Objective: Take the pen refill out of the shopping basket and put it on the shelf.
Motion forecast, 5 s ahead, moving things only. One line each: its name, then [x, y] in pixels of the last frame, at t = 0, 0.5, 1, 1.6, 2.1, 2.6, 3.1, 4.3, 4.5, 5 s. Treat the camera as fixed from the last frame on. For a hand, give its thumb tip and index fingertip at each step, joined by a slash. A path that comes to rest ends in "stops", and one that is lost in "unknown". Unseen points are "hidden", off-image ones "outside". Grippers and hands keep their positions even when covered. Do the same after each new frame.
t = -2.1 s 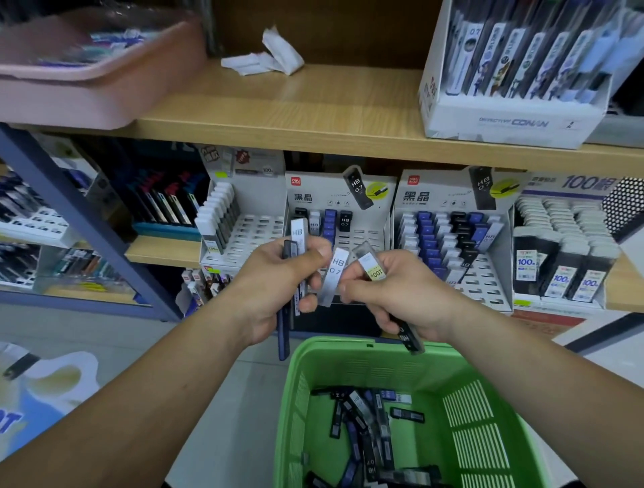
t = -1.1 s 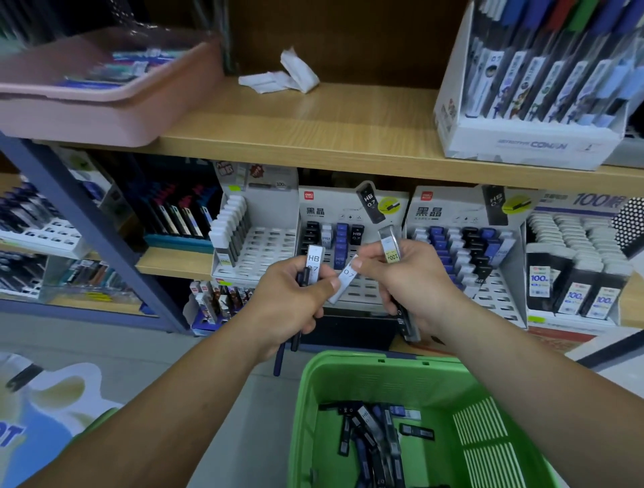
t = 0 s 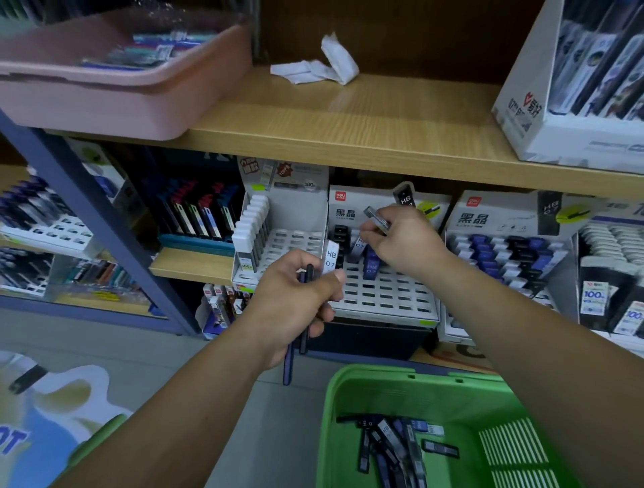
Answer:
white HB lead refill case: [330, 261] [333, 257] [344, 258] [356, 258] hidden hidden hidden hidden hidden hidden
blue lead refill case: [289, 360] [291, 358] [300, 357] [307, 335] [322, 304] [388, 291] [452, 302] [565, 280] [563, 283] [551, 278]
white HB lead refill case: hidden hidden hidden hidden hidden hidden hidden [543, 348] [534, 325] [526, 319]
black lead refill case: [306, 310] [305, 307] [315, 299] hidden hidden hidden [423, 269] [526, 335] [508, 327] [505, 304]
black HB lead refill case: hidden hidden [415, 286] [420, 295] [425, 304] [492, 372] [598, 390] hidden hidden hidden
clear white-capped refill case: [377, 219] [366, 230] [382, 222] [372, 229] [371, 236] [444, 285] [557, 285] [599, 261] [593, 260] [577, 261]
left hand: [340, 274]/[328, 272] [335, 274]/[330, 262] [347, 266]/[348, 257] [307, 247]/[308, 253] [281, 229]/[291, 241] [316, 222]/[313, 235] [462, 287]/[451, 288] [571, 314]/[556, 322] [546, 321]/[544, 315] [545, 305]/[527, 310]
right hand: [365, 232]/[365, 233] [360, 239]/[360, 243] [351, 244]/[354, 241] [358, 250]/[363, 247] [334, 259]/[354, 267] [409, 306]/[411, 314] [520, 288]/[510, 316] [569, 277]/[585, 274] [571, 275]/[577, 268] [561, 269]/[553, 265]

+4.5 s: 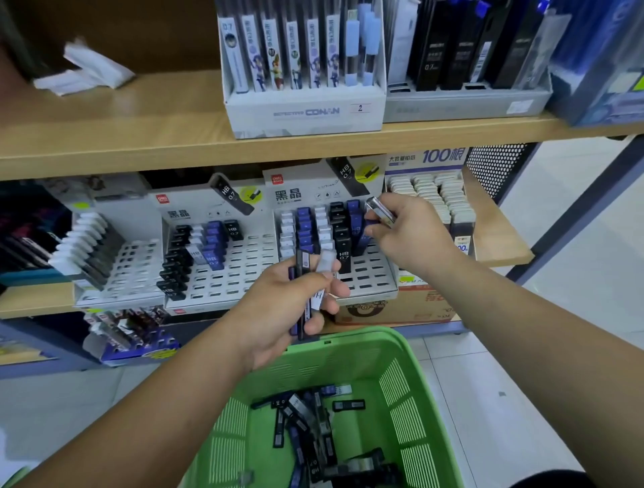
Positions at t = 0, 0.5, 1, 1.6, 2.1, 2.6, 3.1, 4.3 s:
white HB lead refill case: [322, 280] [305, 276] [273, 262] [151, 282] [169, 254] [186, 262] hidden [190, 260]
black lead refill case: [303, 287] [289, 267] [237, 266] [132, 279] [119, 288] [119, 275] [134, 273] [355, 229]
black HB lead refill case: hidden hidden [353, 293] [246, 302] [238, 298] [231, 295] [225, 291] hidden
blue lead refill case: hidden hidden [226, 272] [120, 288] [110, 291] [101, 294] [92, 297] hidden
clear white-capped refill case: [381, 210] [376, 214] [314, 217] [196, 239] [197, 229] [203, 235] [179, 233] [386, 196]
left hand: [329, 274]/[336, 269] [316, 260]/[315, 267] [268, 274]/[269, 262] [155, 273]/[166, 274] [130, 290]/[136, 293] [126, 278]/[138, 277] [127, 286]/[133, 287] [254, 283]/[265, 295]
right hand: [372, 227]/[367, 220] [365, 223]/[363, 221] [283, 233]/[290, 235] [165, 261]/[175, 254] [182, 250]/[187, 247] [198, 255]/[201, 254] [154, 242]/[161, 249] [365, 204]/[358, 197]

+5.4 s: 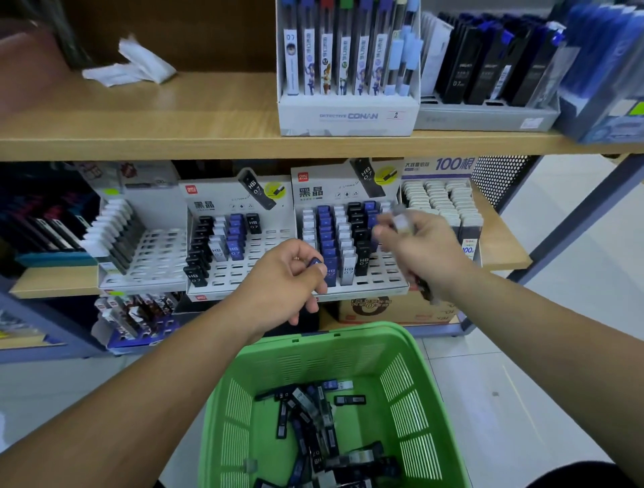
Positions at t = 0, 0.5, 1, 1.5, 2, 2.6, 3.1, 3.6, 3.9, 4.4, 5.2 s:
black HB lead refill case: [423, 288] [359, 252] [297, 251] [257, 245] [248, 276] [251, 234] [248, 224] [249, 226] stops
blue lead refill case: [313, 266] [328, 276] [263, 267] [211, 253] [206, 254] [189, 253] [209, 246] [217, 252] [218, 255] [233, 253] [235, 250]
white HB lead refill case: hidden [363, 289] [361, 295] [326, 295] hidden hidden hidden hidden hidden [288, 264] [287, 286]
clear white-capped refill case: [401, 223] [389, 234] [340, 223] [305, 225] [268, 251] [263, 203] [260, 198] [252, 200] [256, 202] [254, 197] [310, 235]
left hand: [321, 266]/[323, 266] [359, 270]/[345, 295] [287, 269]/[287, 267] [229, 243]/[234, 262] [232, 246]/[231, 266] [183, 251]/[195, 240] [197, 246]/[198, 232] [210, 254]/[202, 247] [215, 259]/[210, 252] [218, 249]/[223, 241] [224, 246]/[231, 241]
right hand: [379, 227]/[378, 229] [373, 205]/[358, 215] [311, 227]/[309, 229] [281, 236]/[282, 237] [244, 278]/[247, 270] [250, 220]/[250, 210] [251, 218]/[249, 204] [253, 221]/[245, 209] [261, 220]/[251, 208] [235, 196]/[245, 218] [292, 214]/[280, 210]

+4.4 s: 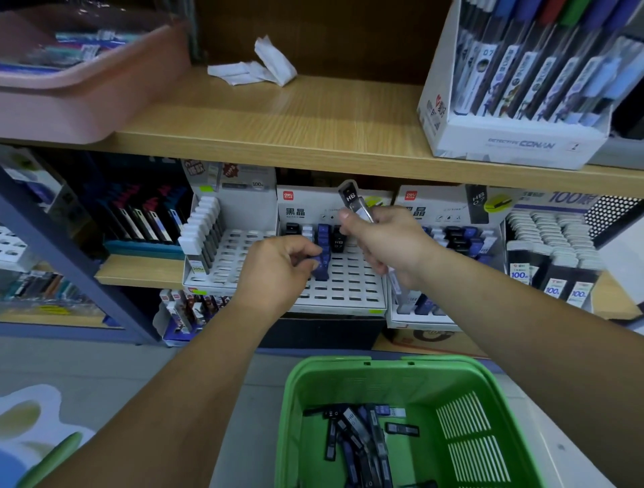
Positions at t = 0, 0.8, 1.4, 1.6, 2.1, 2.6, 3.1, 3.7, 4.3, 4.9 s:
white HB lead refill case: [404, 292] [410, 318] [405, 280] [408, 273] [522, 269] [504, 262] [492, 257] stops
clear white-capped refill case: [362, 213] [433, 264] [470, 240] [490, 246] [591, 245] [541, 252] [514, 246] [495, 278] [283, 293] [203, 250]
left hand: [312, 262]/[318, 254] [322, 260]/[328, 255] [373, 297]/[380, 309] [384, 290]/[389, 306] [440, 296]/[451, 305] [440, 296]/[449, 304] [439, 296]/[448, 301] [507, 313]/[488, 290] [270, 276]/[272, 274] [182, 305]/[182, 288]
right hand: [343, 210]/[348, 234] [415, 238]/[401, 232] [460, 219]/[452, 206] [462, 226]/[452, 218] [540, 250]/[557, 244] [515, 258]/[519, 255] [505, 250]/[498, 249] [503, 222]/[457, 245] [293, 303]/[290, 293] [208, 257]/[213, 260]

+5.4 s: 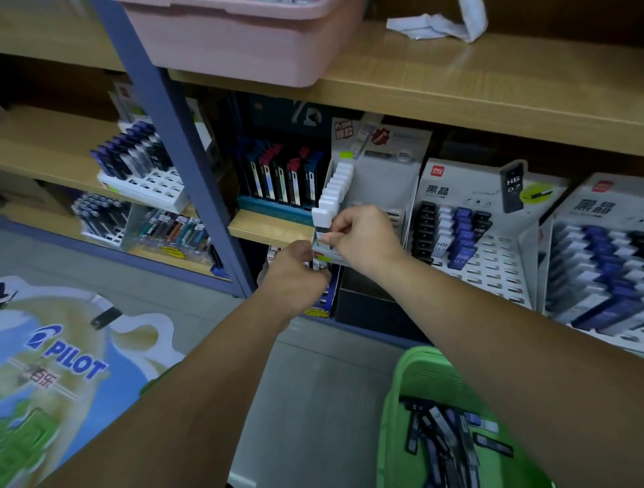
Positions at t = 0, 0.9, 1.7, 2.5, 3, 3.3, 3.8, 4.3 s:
clear white-capped refill case: hidden hidden outside outside [492, 456] [500, 469] [550, 415] [604, 362]
clear white-capped refill case: hidden outside outside outside [460, 481] [452, 450] [510, 409] [573, 367]
bunch of dark blue refill cases: hidden hidden hidden hidden outside [437, 475] outside [547, 427]
left hand: [333, 269]/[325, 256] [492, 459]/[481, 446] outside outside outside [455, 484]/[432, 469] [516, 409]/[516, 445] [580, 378]/[571, 396]
right hand: [324, 236]/[332, 240] outside outside outside outside outside/[506, 485] [561, 452]/[538, 429] [606, 394]/[574, 363]

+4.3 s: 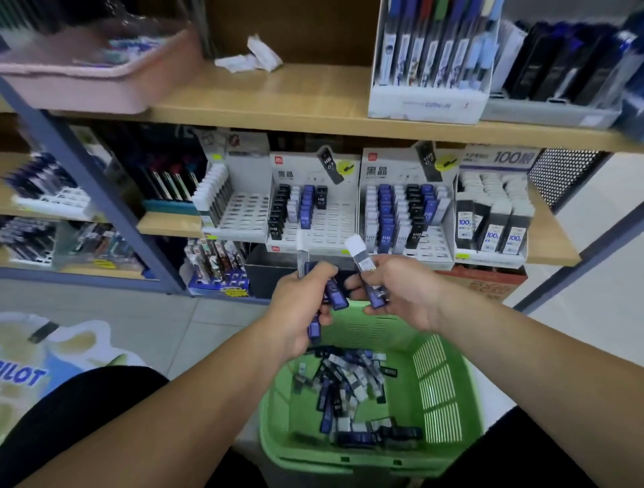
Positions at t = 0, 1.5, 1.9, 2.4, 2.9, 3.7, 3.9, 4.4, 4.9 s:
clear white-capped refill case: [362, 262] [341, 226] [270, 210] [231, 175] [232, 173] [229, 174] [226, 174] [210, 166] [210, 166]
clear white-capped refill case: [303, 255] [280, 205] [204, 193] [193, 202] [193, 202] [191, 199] [191, 198] [201, 193] [230, 186]
bunch of dark blue refill cases: [320, 302] [298, 253] [226, 240] [212, 225] [210, 232] [211, 234] [211, 233] [220, 224] [203, 205]
left hand: [336, 270]/[332, 281] [326, 232]/[318, 238] [256, 227]/[246, 224] [228, 231]/[221, 225] [228, 237]/[224, 224] [232, 230]/[227, 222] [233, 227]/[228, 223] [240, 235]/[236, 226] [230, 203]/[221, 203]
right hand: [362, 280]/[350, 267] [338, 217]/[330, 223] [271, 204]/[272, 204] [238, 172]/[234, 168] [238, 171]/[238, 170] [238, 167]/[234, 167] [234, 176]/[236, 174] [211, 194]/[211, 180] [238, 176]/[251, 172]

